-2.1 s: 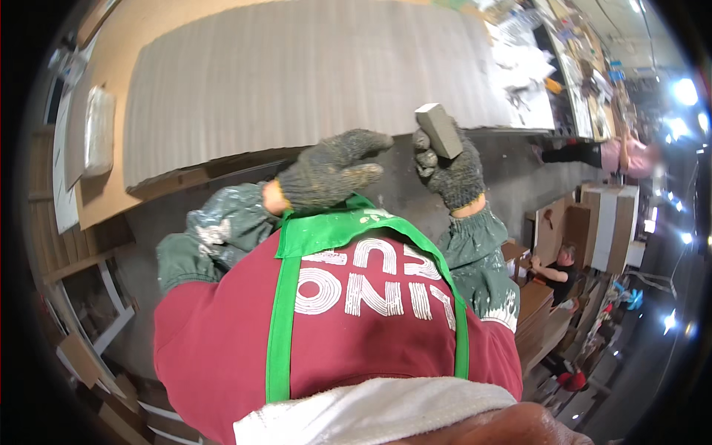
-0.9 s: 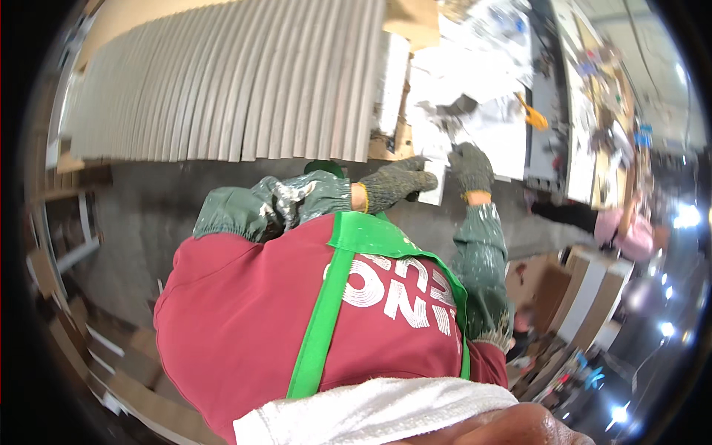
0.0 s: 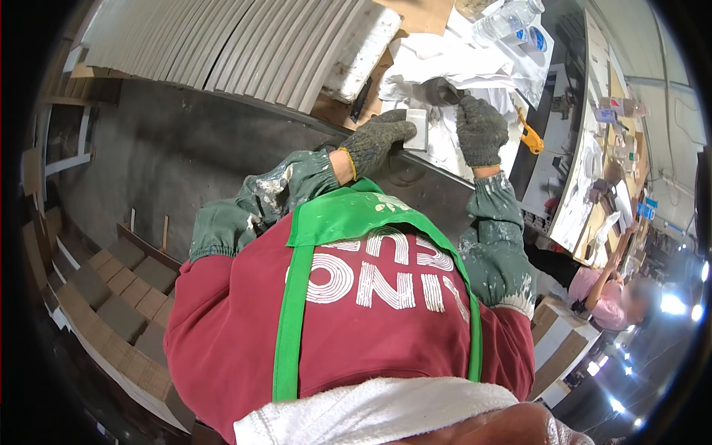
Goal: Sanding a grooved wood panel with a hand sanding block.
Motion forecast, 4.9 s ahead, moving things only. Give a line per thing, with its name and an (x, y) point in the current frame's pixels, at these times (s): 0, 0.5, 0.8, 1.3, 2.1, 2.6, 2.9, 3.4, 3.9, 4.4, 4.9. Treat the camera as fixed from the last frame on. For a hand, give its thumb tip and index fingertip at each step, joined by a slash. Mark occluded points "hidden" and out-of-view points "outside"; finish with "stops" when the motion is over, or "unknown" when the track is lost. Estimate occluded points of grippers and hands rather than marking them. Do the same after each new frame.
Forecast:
grey and white sanding block: (415, 129) (422, 107) (420, 106) (419, 102) (416, 109) (415, 111) (414, 114) (414, 117) (412, 118) (408, 109) (410, 111)
narrow metal scraper blade: (455, 93) (454, 90) (459, 93) (461, 91) (444, 109) (449, 105) (448, 103) (447, 103) (445, 103) (440, 111) (440, 103)
left hand: (414, 128)/(418, 122) (414, 104)/(417, 104) (412, 99)/(415, 102) (408, 97)/(412, 98) (410, 102)/(418, 105) (408, 102)/(418, 107) (407, 104)/(415, 106) (408, 109)/(416, 109) (406, 126)/(419, 112) (396, 103)/(407, 102) (399, 104)/(408, 104)
right hand: (462, 108)/(465, 103) (466, 120)/(465, 106) (465, 111)/(468, 104) (469, 111)/(472, 103) (467, 113)/(461, 110) (472, 106)/(466, 106) (469, 106)/(464, 105) (470, 106)/(464, 105) (465, 107)/(460, 106) (459, 112)/(453, 111) (460, 106)/(455, 105)

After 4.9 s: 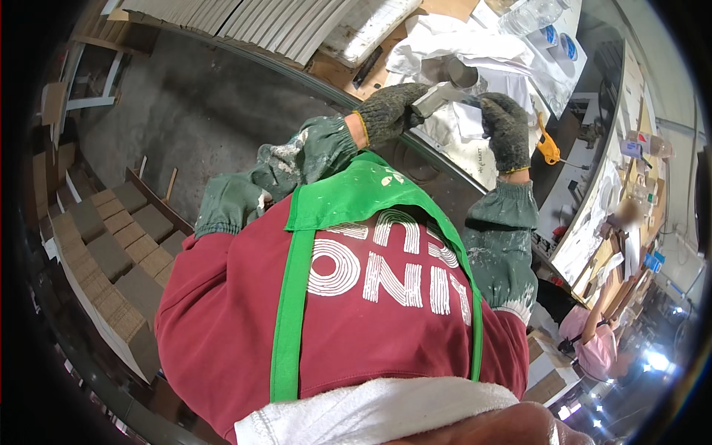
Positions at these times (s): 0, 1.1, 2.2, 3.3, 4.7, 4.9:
narrow metal scraper blade: (464, 98) (472, 80) (474, 96) (450, 113) (453, 110) (467, 103)
left hand: (422, 90)/(431, 93) (411, 85)/(420, 91) (426, 89)/(431, 94) (418, 88)/(428, 96) (419, 102)/(434, 104) (405, 102)/(423, 106)
right hand: (483, 102)/(478, 100) (484, 87)/(488, 84) (493, 104)/(487, 103) (474, 116)/(469, 115) (473, 118)/(466, 115) (481, 116)/(476, 112)

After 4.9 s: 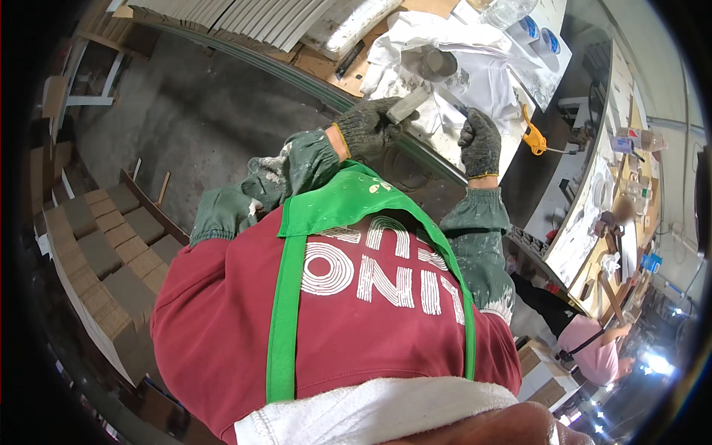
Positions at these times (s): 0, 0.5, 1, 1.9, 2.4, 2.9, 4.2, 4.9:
grey and white sanding block: (408, 105) (391, 97) (406, 126) (418, 81) outside outside outside outside
narrow metal scraper blade: (453, 101) (419, 103) (418, 109) hidden hidden hidden hidden hidden
left hand: (392, 101)/(410, 104) (374, 92)/(391, 98) (401, 110)/(414, 115) (250, 106)/(259, 110) (183, 87)/(190, 84) (119, 22)/(125, 17) outside outside
right hand: (467, 113)/(462, 110) (426, 131)/(427, 115) (462, 101)/(464, 91) (414, 76)/(430, 65) outside outside outside outside

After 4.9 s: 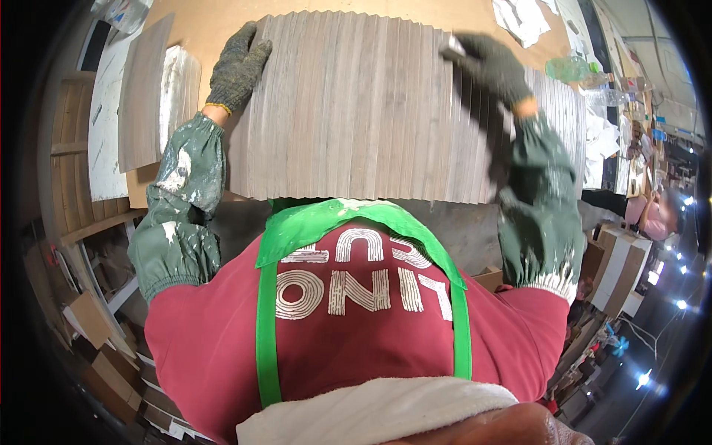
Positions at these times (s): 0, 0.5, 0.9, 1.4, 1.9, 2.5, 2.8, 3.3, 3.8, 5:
grey and white sanding block: (452, 47) (452, 19) (446, 47) (455, 132) (473, 203) (475, 110) (464, 206) (464, 27) (464, 15) (433, 22)
left hand: (267, 45)/(254, 28) (275, 38)/(262, 19) (272, 41)/(258, 23) (284, 36)/(268, 17) (298, 8)/outside (286, 20)/(288, 7) (284, 22)/(279, 14) (287, 23)/(284, 15) (287, 25)/(286, 16) (292, 19)/(286, 12)
right hand: (450, 55)/(458, 39) (451, 26)/(458, 5) (448, 59)/(450, 39) (458, 144)/(454, 114) (478, 222)/(475, 195) (477, 123)/(488, 99) (471, 220)/(471, 191) (472, 35)/(468, 14) (476, 27)/(464, 5) (435, 27)/(444, 9)

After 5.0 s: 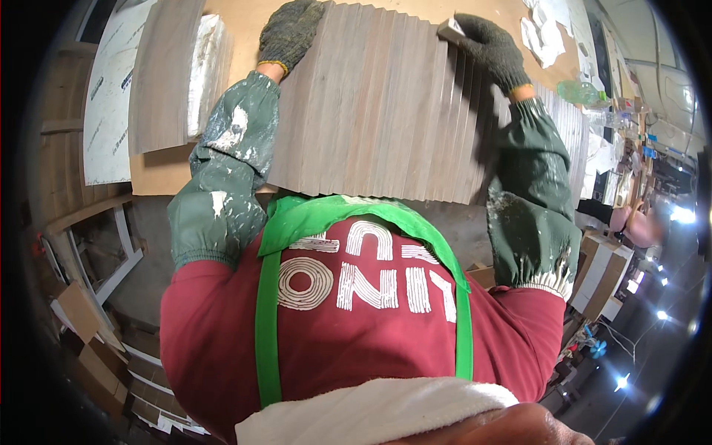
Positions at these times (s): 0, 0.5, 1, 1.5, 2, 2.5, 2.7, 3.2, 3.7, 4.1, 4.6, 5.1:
grey and white sanding block: (451, 30) (450, 81) (446, 177) (448, 20) (426, 24) (407, 24) (395, 20) (395, 42) (387, 144) (400, 184) outside outside
left hand: (315, 12)/(307, 4) (322, 8)/(315, 2) (338, 4)/outside (327, 13)/(318, 6) (332, 14)/(326, 8) (331, 18)/(325, 8) (331, 17)/(326, 8) (336, 12)/(328, 9) (332, 2)/(320, 1) (336, 2)/outside (309, 62)/(295, 48) (306, 74)/(294, 55)
right hand: (453, 36)/(462, 19) (458, 90)/(459, 68) (462, 189)/(468, 162) (454, 28)/(460, 9) (433, 34)/(433, 16) (415, 32)/(419, 10) (396, 28)/(403, 13) (397, 54)/(401, 31) (401, 157)/(398, 126) (419, 191)/(413, 159) (381, 0)/outside (363, 0)/outside

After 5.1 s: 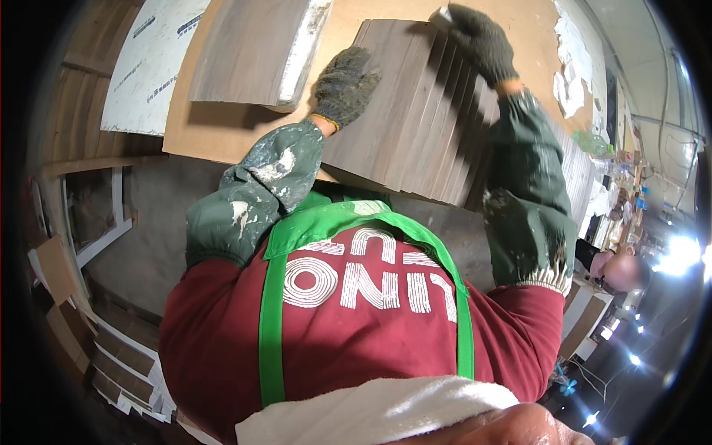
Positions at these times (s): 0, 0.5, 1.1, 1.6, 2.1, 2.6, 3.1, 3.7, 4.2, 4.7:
grey and white sanding block: (442, 18) (430, 49) (396, 175) (421, 120) (449, 18) (461, 22) (442, 39) (410, 183) (465, 110) (456, 134)
right hand: (450, 26)/(453, 9) (438, 66)/(440, 41) (412, 190)/(406, 160) (442, 142)/(430, 113) (460, 23)/(456, 4) (465, 20)/(460, 6) (457, 38)/(443, 21) (429, 173)/(418, 155) (464, 125)/(459, 108) (463, 140)/(454, 118)

